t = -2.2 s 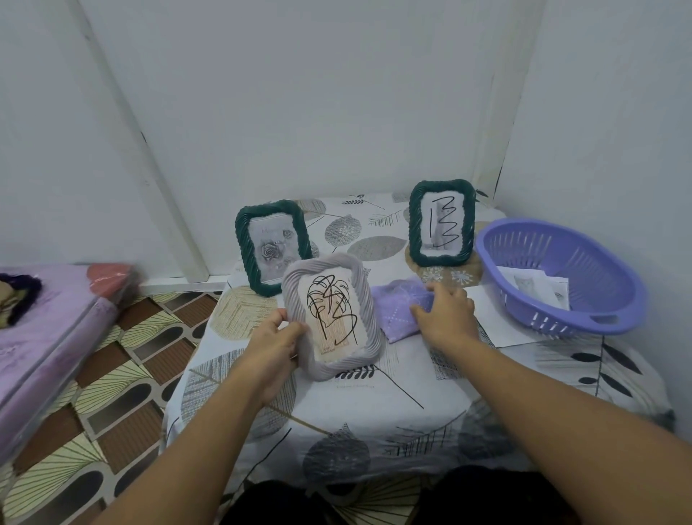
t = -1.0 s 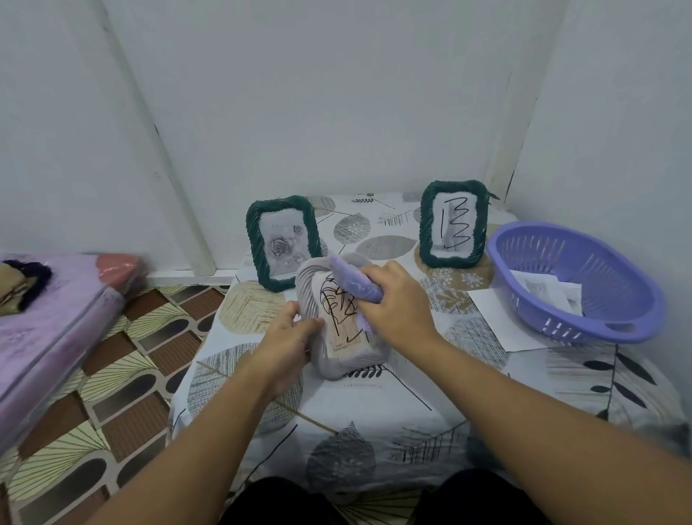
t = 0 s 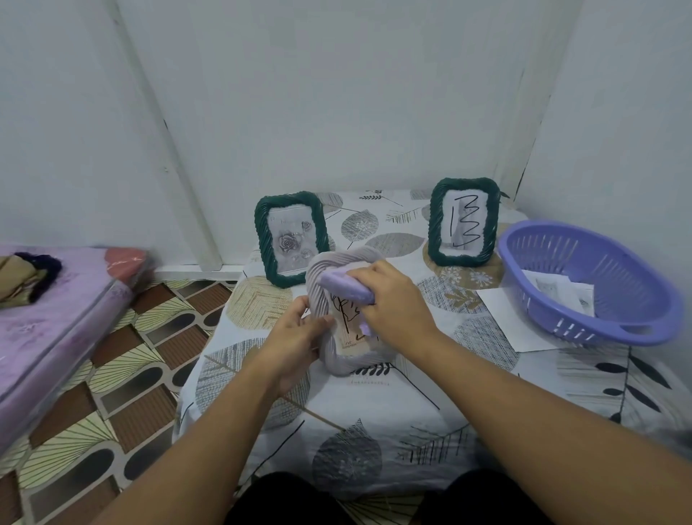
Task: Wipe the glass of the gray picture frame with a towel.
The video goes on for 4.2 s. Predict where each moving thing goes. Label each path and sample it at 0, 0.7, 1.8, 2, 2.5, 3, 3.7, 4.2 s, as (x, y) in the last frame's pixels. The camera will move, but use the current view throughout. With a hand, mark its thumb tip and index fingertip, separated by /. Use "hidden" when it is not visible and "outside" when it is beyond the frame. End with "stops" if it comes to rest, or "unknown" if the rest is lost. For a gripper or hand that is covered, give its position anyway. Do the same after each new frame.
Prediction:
purple towel: (347, 287) (336, 313) (333, 308) (334, 304) (347, 332) (350, 341) (342, 324) (340, 322)
right hand: (366, 303)/(345, 280) (363, 331)/(342, 306) (360, 319)/(343, 300) (358, 318)/(343, 297) (372, 347)/(355, 326) (372, 350)/(358, 333) (353, 330)/(344, 314) (353, 330)/(346, 311)

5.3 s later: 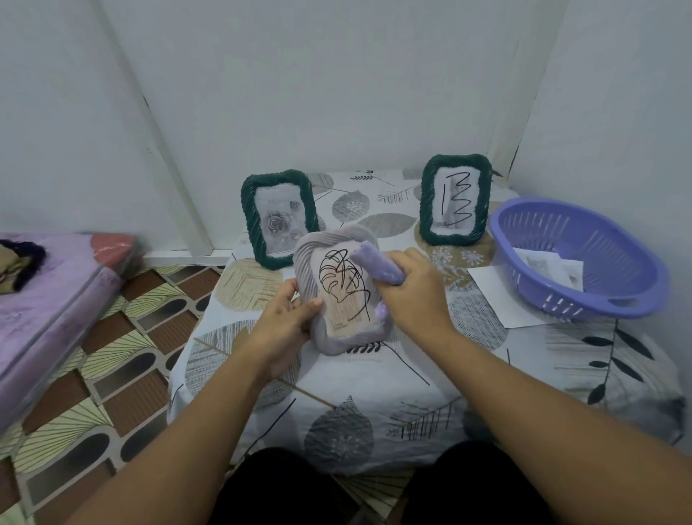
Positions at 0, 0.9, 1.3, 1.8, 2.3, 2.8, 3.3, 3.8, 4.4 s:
purple towel: (377, 266) (339, 258) (343, 256) (332, 268) (342, 257) (351, 257) (326, 272) (337, 253) (362, 259)
right hand: (379, 278)/(373, 275) (357, 269)/(339, 248) (364, 276)/(347, 250) (350, 282)/(337, 259) (359, 268)/(343, 252) (365, 271)/(347, 255) (343, 285)/(323, 264) (355, 266)/(335, 243) (374, 270)/(364, 265)

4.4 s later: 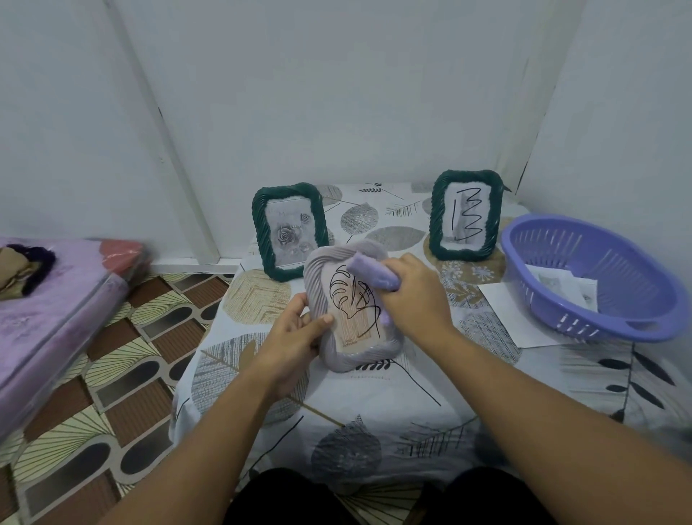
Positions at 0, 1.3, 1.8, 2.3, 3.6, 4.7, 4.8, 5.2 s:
purple towel: (373, 274) (366, 283) (397, 265) (365, 303) (364, 303) (366, 299) (367, 293) (361, 304)
right hand: (385, 285)/(374, 281) (369, 301)/(367, 272) (401, 275)/(401, 282) (386, 318)/(365, 296) (386, 316)/(367, 298) (385, 310)/(371, 296) (385, 307)/(372, 292) (381, 317)/(368, 303)

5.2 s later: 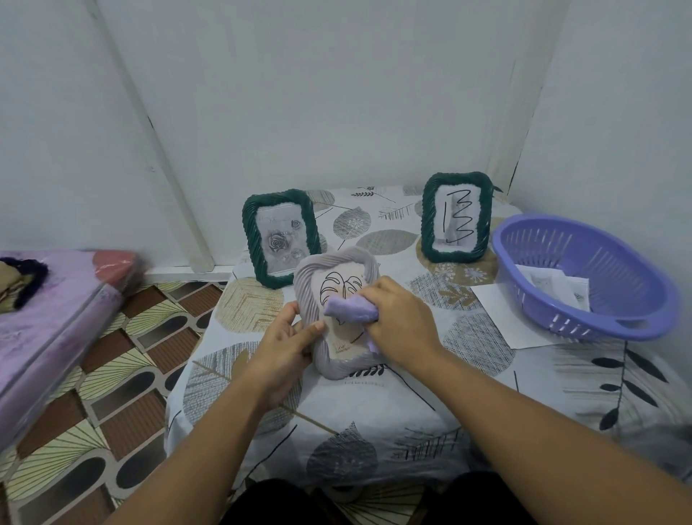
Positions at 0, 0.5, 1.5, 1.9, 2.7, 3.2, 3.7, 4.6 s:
purple towel: (353, 310) (370, 303) (368, 308) (363, 323) (368, 324) (361, 333) (367, 325) (348, 344)
right hand: (374, 322)/(359, 308) (389, 320)/(376, 305) (390, 327)/(380, 309) (385, 344)/(375, 325) (384, 342)/(378, 331) (377, 349)/(373, 339) (380, 342)/(375, 334) (365, 356)/(357, 341)

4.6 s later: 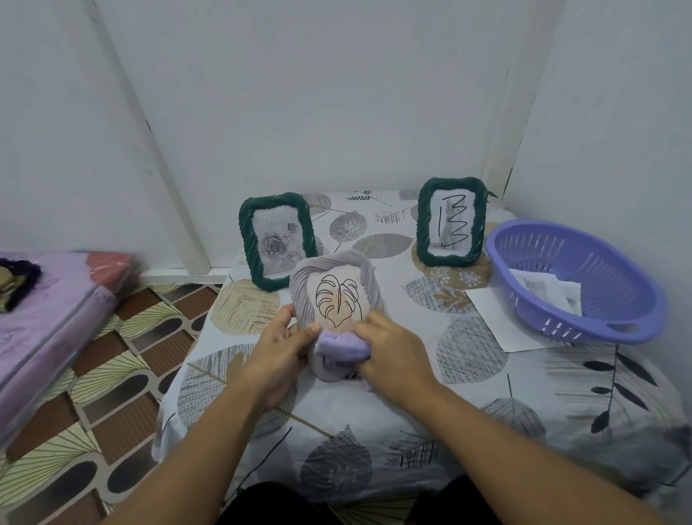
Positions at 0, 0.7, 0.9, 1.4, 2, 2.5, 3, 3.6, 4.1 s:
gray picture frame: (337, 315) (339, 314) (339, 314) (340, 314) (341, 315) (318, 307) (311, 289) (341, 278) (350, 270)
purple towel: (343, 346) (354, 294) (352, 282) (353, 272) (373, 281) (395, 317) (384, 333) (398, 341) (398, 341)
left hand: (320, 327)/(321, 307) (321, 325)/(322, 305) (321, 326)/(322, 306) (320, 327)/(322, 308) (319, 326)/(321, 311) (294, 317)/(295, 300) (286, 299)/(288, 285) (314, 285)/(319, 269) (323, 275)/(329, 263)
right hand: (360, 358)/(352, 343) (376, 308)/(368, 293) (375, 297)/(367, 279) (368, 284)/(366, 276) (373, 288)/(385, 298) (392, 312)/(409, 309) (374, 293)/(380, 269) (376, 244)/(353, 269) (395, 234)/(359, 256)

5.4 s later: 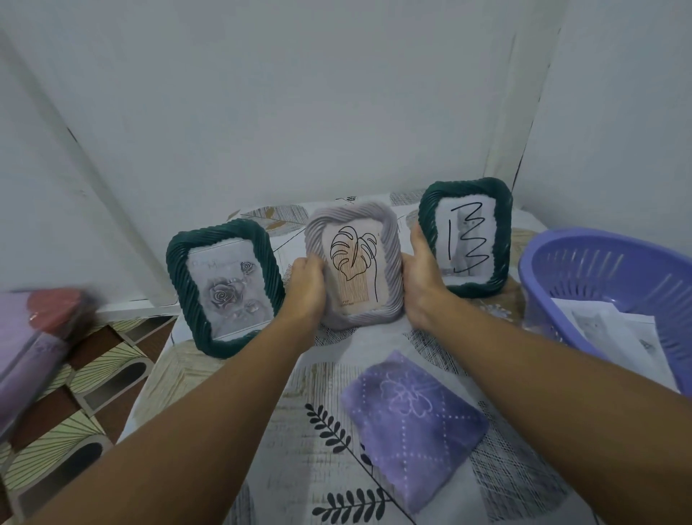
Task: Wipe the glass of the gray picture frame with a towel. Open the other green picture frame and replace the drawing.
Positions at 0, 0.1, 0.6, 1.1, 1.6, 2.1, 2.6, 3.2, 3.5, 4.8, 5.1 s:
green picture frame with zigzag scribble: (466, 237) (466, 237) (466, 237) (466, 239) (461, 239) (462, 226) (426, 236) (335, 338) (306, 355) (287, 425) (308, 423)
left hand: (318, 263)/(329, 268) (315, 262)/(323, 264) (340, 252)/(332, 244) (438, 212)/(426, 194) (438, 225)/(420, 208) (439, 226)/(433, 200) (398, 214)/(387, 192) (267, 345)/(260, 310) (222, 358)/(199, 322) (208, 407)/(209, 402) (237, 397)/(240, 387)
right hand: (413, 224)/(367, 257) (415, 227)/(369, 260) (434, 251)/(421, 265) (517, 215)/(522, 189) (510, 246)/(524, 210) (517, 226)/(507, 211) (500, 210)/(490, 193) (390, 310)/(358, 318) (336, 333)/(324, 384) (313, 410)/(321, 406) (348, 404)/(355, 396)

